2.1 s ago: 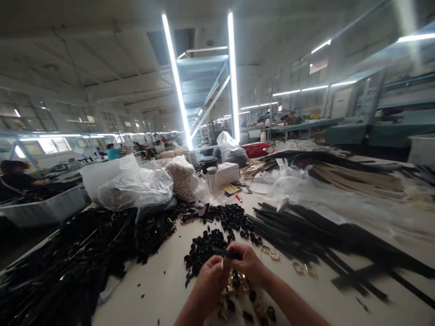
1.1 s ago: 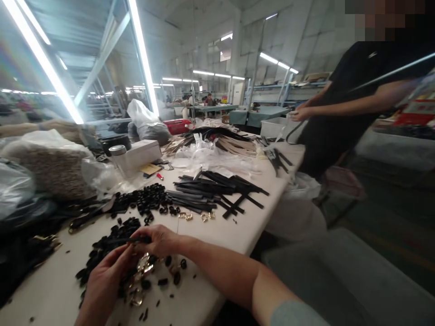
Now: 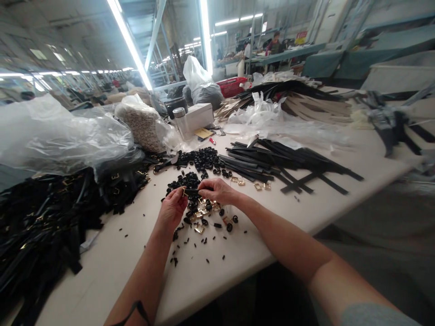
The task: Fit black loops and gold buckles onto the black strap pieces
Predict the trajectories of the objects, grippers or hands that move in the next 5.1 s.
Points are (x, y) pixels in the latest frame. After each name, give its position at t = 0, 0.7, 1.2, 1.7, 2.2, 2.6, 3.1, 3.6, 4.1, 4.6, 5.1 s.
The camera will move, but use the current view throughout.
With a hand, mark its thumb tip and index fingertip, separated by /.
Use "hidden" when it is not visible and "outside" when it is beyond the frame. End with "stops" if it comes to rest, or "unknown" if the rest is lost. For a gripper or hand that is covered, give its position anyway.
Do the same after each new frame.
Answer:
black strap with gold buckle: (192, 191) (189, 196) (191, 194) (195, 194) (195, 196) (196, 195) (194, 193) (190, 194) (195, 194) (198, 199) (199, 198)
left hand: (183, 188)/(183, 187) (184, 189)/(182, 187) (184, 189)/(183, 187) (193, 192)/(192, 188) (194, 194)/(190, 194) (196, 197)/(194, 194) (191, 193)/(189, 192) (192, 195)/(190, 193) (195, 195)/(190, 192) (198, 199)/(199, 192) (199, 202)/(198, 199)
right hand: (199, 193)/(199, 195) (198, 198)/(197, 199) (196, 195)/(194, 196) (199, 197)/(202, 199) (195, 205)/(204, 206) (197, 201)/(206, 206) (201, 196)/(203, 201) (199, 196)/(202, 200) (197, 194)/(201, 196) (199, 199)/(204, 202) (202, 200)/(205, 199)

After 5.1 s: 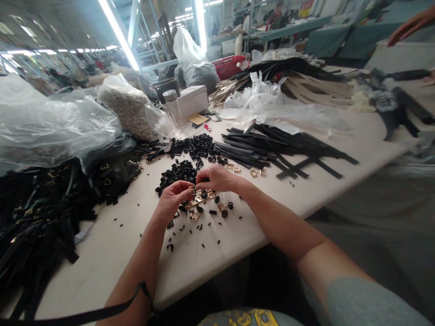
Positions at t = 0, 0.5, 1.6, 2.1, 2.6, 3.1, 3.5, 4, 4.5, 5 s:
black strap with gold buckle: (194, 186) (185, 178) (200, 151) (189, 167) (182, 171) (179, 174) (181, 174) (183, 173) (175, 179) (172, 173)
left hand: (194, 190)/(192, 187) (184, 182)/(183, 181) (210, 212)/(210, 209) (190, 186)/(185, 188) (180, 180)/(179, 182) (185, 184)/(182, 180) (189, 187)/(186, 182) (186, 182)/(184, 180) (181, 181)/(180, 179) (184, 179)/(186, 178)
right hand: (197, 188)/(200, 187) (191, 183)/(196, 181) (197, 159)/(201, 164) (192, 171)/(197, 177) (189, 180)/(193, 184) (189, 184)/(191, 187) (189, 186)/(190, 188) (189, 181)/(191, 183) (190, 185)/(192, 190) (189, 182)/(195, 189)

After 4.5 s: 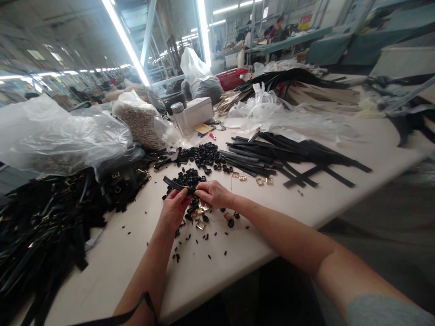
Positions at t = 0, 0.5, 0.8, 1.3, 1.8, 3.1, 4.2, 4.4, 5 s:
black strap with gold buckle: (180, 187) (178, 182) (175, 184) (96, 188) hidden hidden hidden hidden hidden
plain black strap piece: hidden hidden hidden hidden hidden hidden (198, 194) (197, 191) (203, 183)
left hand: (187, 190)/(185, 187) (190, 188)/(191, 186) (188, 190)/(192, 187) (94, 191)/(90, 197) (141, 191)/(137, 187) (182, 192)/(177, 185) (187, 195)/(179, 185) (183, 193)/(175, 184) (182, 194)/(182, 189)
right hand: (195, 193)/(197, 199) (194, 191)/(200, 198) (192, 194)/(198, 198) (211, 167)/(212, 167) (240, 147)/(240, 150) (226, 162)/(228, 164) (198, 198)/(199, 194) (198, 194)/(199, 188) (200, 180)/(208, 192)

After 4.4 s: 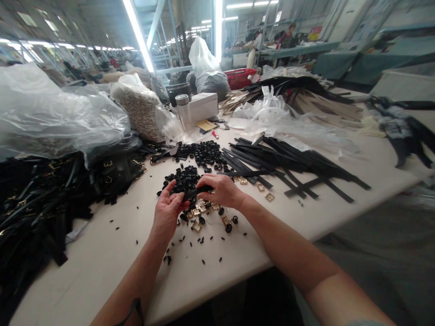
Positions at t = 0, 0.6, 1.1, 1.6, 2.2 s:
plain black strap piece: (197, 191) (206, 185) (193, 193) (199, 186) (204, 161)
left hand: (183, 193)/(175, 181) (182, 193)/(182, 188) (181, 193)/(176, 188) (175, 193)/(170, 185) (180, 167)/(174, 162)
right hand: (199, 195)/(200, 189) (203, 181)/(210, 194) (198, 198)/(201, 193) (275, 141)/(267, 161) outside/(421, 200)

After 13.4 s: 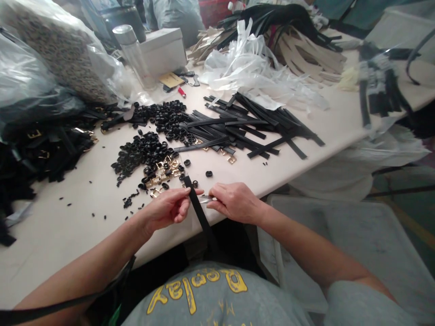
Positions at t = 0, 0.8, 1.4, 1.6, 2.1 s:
plain black strap piece: (200, 214) (203, 216) (206, 208) (200, 208) (232, 240)
small metal thread snips: (209, 198) (203, 203) (206, 195) (224, 184) (252, 179)
left hand: (191, 190)/(202, 193) (203, 190)/(194, 203) (198, 188)/(191, 201) (198, 186)/(202, 197) (224, 224)/(220, 225)
right hand: (207, 204)/(212, 200) (200, 208)/(209, 202) (205, 199)/(213, 199) (211, 191)/(216, 190) (238, 184)/(236, 190)

